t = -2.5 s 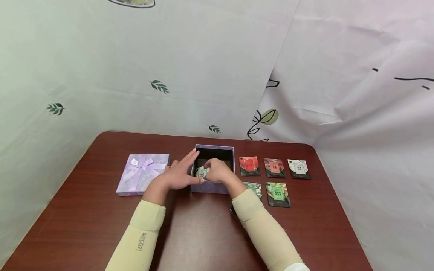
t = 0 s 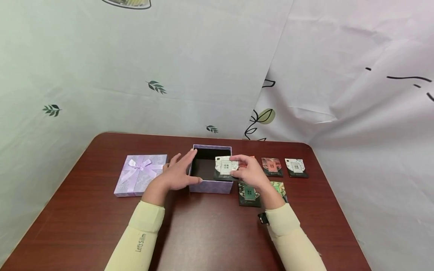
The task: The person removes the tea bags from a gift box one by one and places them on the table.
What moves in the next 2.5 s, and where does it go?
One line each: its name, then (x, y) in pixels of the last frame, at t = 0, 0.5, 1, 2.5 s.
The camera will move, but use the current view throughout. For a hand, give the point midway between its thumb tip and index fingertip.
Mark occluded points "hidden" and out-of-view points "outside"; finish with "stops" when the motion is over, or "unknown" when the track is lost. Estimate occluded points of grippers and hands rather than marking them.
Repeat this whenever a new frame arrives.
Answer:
white and black tea bag packet: (226, 167) (236, 170) (251, 174) (301, 191)
right hand: (227, 167) (238, 171) (253, 174) (305, 191)

